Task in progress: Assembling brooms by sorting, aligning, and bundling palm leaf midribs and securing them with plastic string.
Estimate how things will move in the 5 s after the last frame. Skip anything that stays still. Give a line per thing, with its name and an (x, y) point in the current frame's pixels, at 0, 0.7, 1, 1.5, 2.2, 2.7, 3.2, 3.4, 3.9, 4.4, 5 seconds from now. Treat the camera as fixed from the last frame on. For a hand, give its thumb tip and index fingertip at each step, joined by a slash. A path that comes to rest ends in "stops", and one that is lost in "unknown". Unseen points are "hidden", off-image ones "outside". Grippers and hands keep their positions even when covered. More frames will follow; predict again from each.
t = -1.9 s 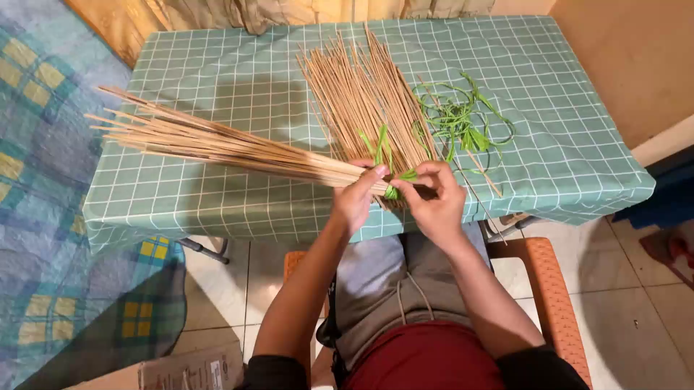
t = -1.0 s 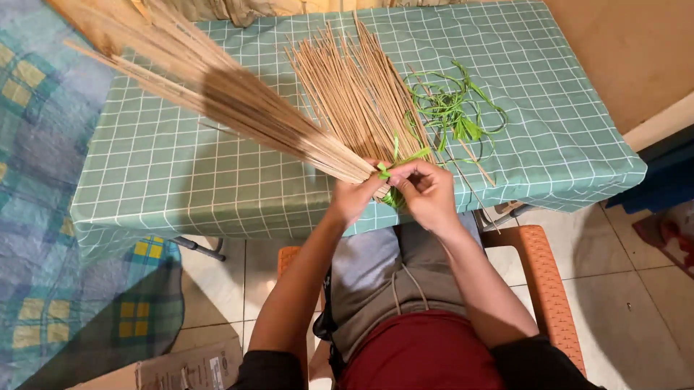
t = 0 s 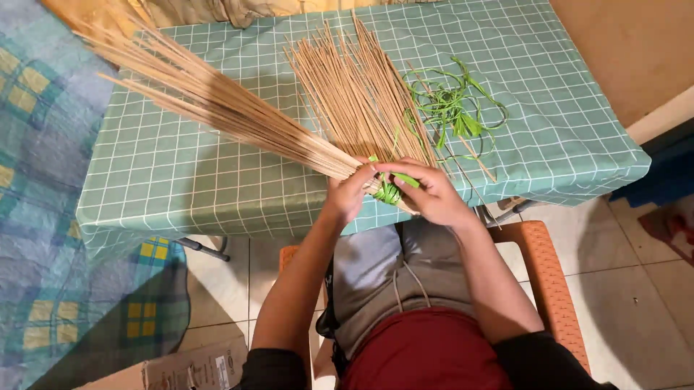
palm midrib bundle tied with green string: (260, 121) (260, 119) (259, 117) (261, 116) (262, 113) (262, 113) (256, 115) (248, 120) (231, 135) (236, 126) (244, 127)
green plastic string tie: (388, 188) (391, 190) (388, 187) (388, 188) (380, 189) (378, 192) (369, 187) (369, 185) (384, 172) (380, 180) (383, 184)
right hand: (398, 177)/(378, 161) (381, 178)/(388, 159) (403, 173)/(386, 153) (397, 176)/(386, 152) (384, 180)/(376, 177) (381, 183)/(373, 172) (375, 181)/(373, 181) (378, 183)/(374, 175) (391, 171)/(385, 156) (385, 167)/(377, 159) (389, 173)/(389, 169)

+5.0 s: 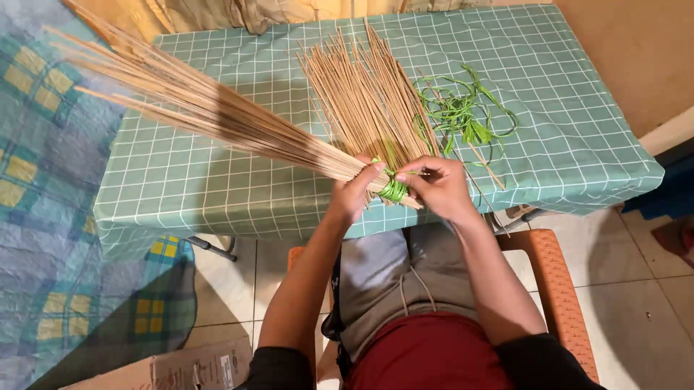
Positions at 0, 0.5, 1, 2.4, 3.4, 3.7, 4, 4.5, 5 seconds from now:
palm midrib bundle tied with green string: (258, 129) (260, 132) (252, 145) (419, 81) (454, 100) (456, 109) stops
green plastic string tie: (393, 187) (387, 183) (377, 177) (452, 168) (476, 166) (482, 165) stops
untied bunch of palm midribs: hidden hidden hidden hidden hidden hidden hidden (333, 117) (334, 140)
left hand: (386, 165)/(375, 162) (376, 158)/(368, 157) (357, 153)/(353, 155) (383, 167)/(382, 146) (358, 158)/(356, 147) (355, 156)/(346, 147) (349, 157)/(344, 146) (366, 150)/(375, 156) (344, 146)/(366, 149)
right hand: (399, 177)/(399, 173) (401, 171)/(403, 171) (410, 177)/(414, 174) (437, 170)/(450, 127) (458, 150)/(457, 139) (432, 162)/(437, 145) (443, 155)/(442, 136) (370, 184)/(367, 179) (443, 170)/(445, 170)

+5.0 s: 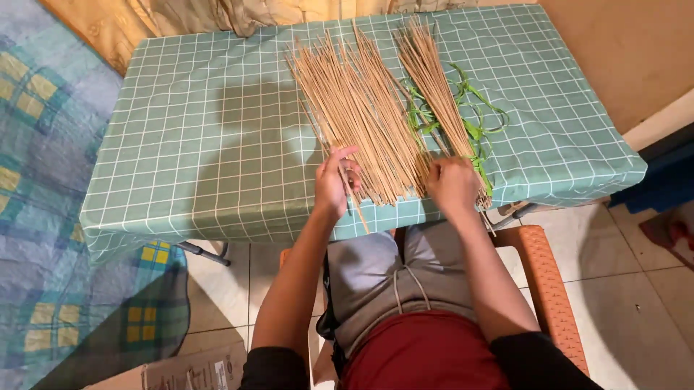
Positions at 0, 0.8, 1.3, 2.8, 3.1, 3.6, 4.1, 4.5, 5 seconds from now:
untied bunch of palm midribs: (323, 141) (314, 120) (299, 110) (317, 109) (309, 116) (326, 110) (286, 108) (328, 105) (319, 106)
left hand: (333, 147)/(356, 150) (335, 147)/(357, 163) (317, 146)/(339, 158) (349, 148)/(355, 166) (343, 148)/(355, 163) (337, 143)/(358, 154) (311, 142)/(335, 157) (334, 147)/(359, 165) (331, 151)/(352, 164)
right hand: (433, 169)/(434, 169) (370, 200)/(364, 194) (369, 211)/(366, 198) (365, 202)/(361, 189) (370, 194)/(368, 186) (361, 221)/(356, 201) (357, 217)/(356, 208) (372, 210)/(381, 203) (415, 180)/(410, 168)

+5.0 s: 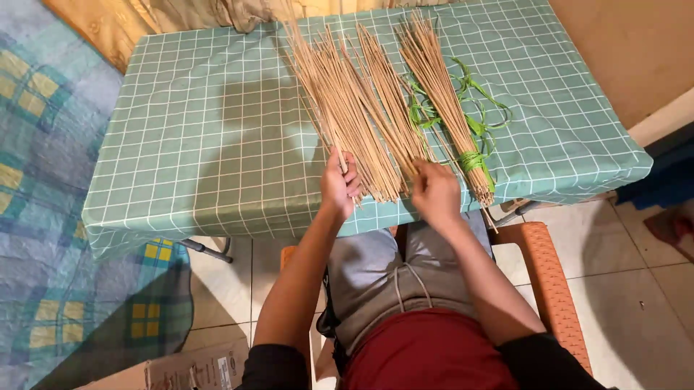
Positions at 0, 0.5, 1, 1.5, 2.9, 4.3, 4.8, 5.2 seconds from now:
left hand: (331, 148)/(353, 161) (333, 145)/(353, 158) (326, 147)/(352, 162) (334, 148)/(364, 163) (331, 143)/(353, 151) (310, 137)/(358, 151) (312, 146)/(346, 158) (335, 142)/(349, 157)
right hand: (416, 177)/(412, 166) (436, 165)/(439, 147) (361, 214)/(357, 203) (370, 212)/(377, 202) (438, 168)/(432, 170) (385, 193)/(390, 183) (403, 165)/(401, 146) (397, 177)/(401, 152)

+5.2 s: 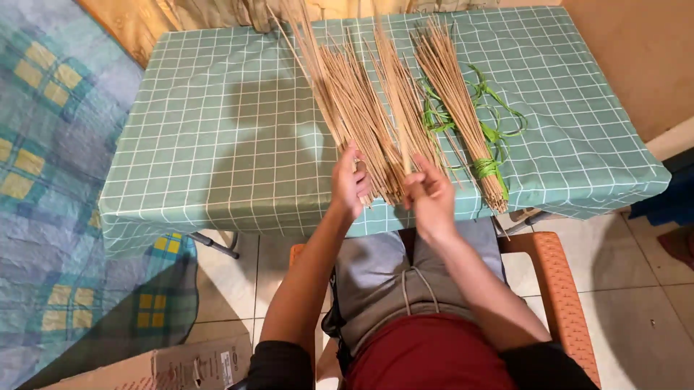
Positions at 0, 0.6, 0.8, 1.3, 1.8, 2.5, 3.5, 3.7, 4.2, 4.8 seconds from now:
untied bunch of palm midribs: (329, 103) (317, 101) (310, 106) (343, 104) (340, 102) (328, 96) (336, 100) (331, 100) (355, 97) (330, 100)
left hand: (350, 142)/(363, 158) (354, 142)/(364, 150) (305, 139)/(350, 141) (336, 143)/(370, 160) (335, 142)/(363, 160) (348, 144)/(366, 172) (332, 147)/(361, 167) (329, 146)/(360, 164) (376, 131)/(390, 149) (353, 143)/(363, 164)
right hand: (411, 179)/(416, 155) (369, 211)/(370, 191) (372, 224)/(370, 198) (376, 205)/(382, 198) (425, 172)/(418, 151) (366, 215)/(365, 201) (436, 170)/(437, 152) (453, 167)/(458, 145) (394, 197)/(395, 172) (394, 202)/(395, 193)

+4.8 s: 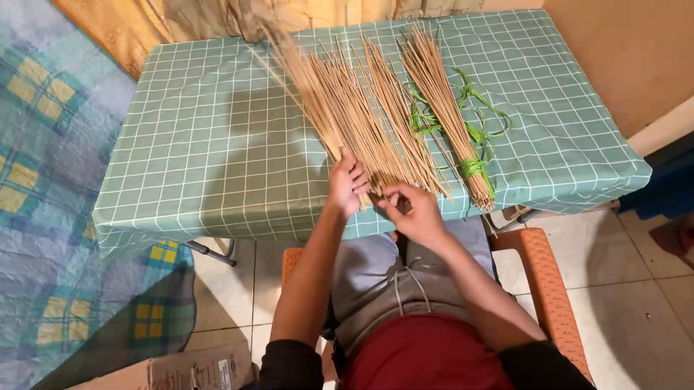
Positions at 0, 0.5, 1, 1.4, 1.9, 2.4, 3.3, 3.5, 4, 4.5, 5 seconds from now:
untied bunch of palm midribs: (317, 106) (328, 107) (338, 108) (340, 109) (351, 101) (328, 109) (343, 112) (342, 110) (342, 110) (336, 110) (305, 109)
left hand: (341, 147)/(352, 168) (335, 149)/(356, 162) (344, 148)/(362, 160) (350, 148)/(368, 162) (371, 153)/(376, 171) (360, 152)/(369, 170) (346, 152)/(367, 170) (344, 152)/(366, 170) (345, 151)/(367, 168) (363, 148)/(366, 165) (352, 153)/(350, 158)
right hand: (382, 204)/(383, 195) (367, 221)/(374, 207) (414, 173)/(419, 169) (440, 174)/(440, 174) (376, 204)/(380, 202) (369, 230)/(380, 197) (401, 181)/(401, 164) (414, 171)/(417, 151) (425, 172)/(424, 154) (378, 202)/(374, 183) (371, 218)/(373, 183)

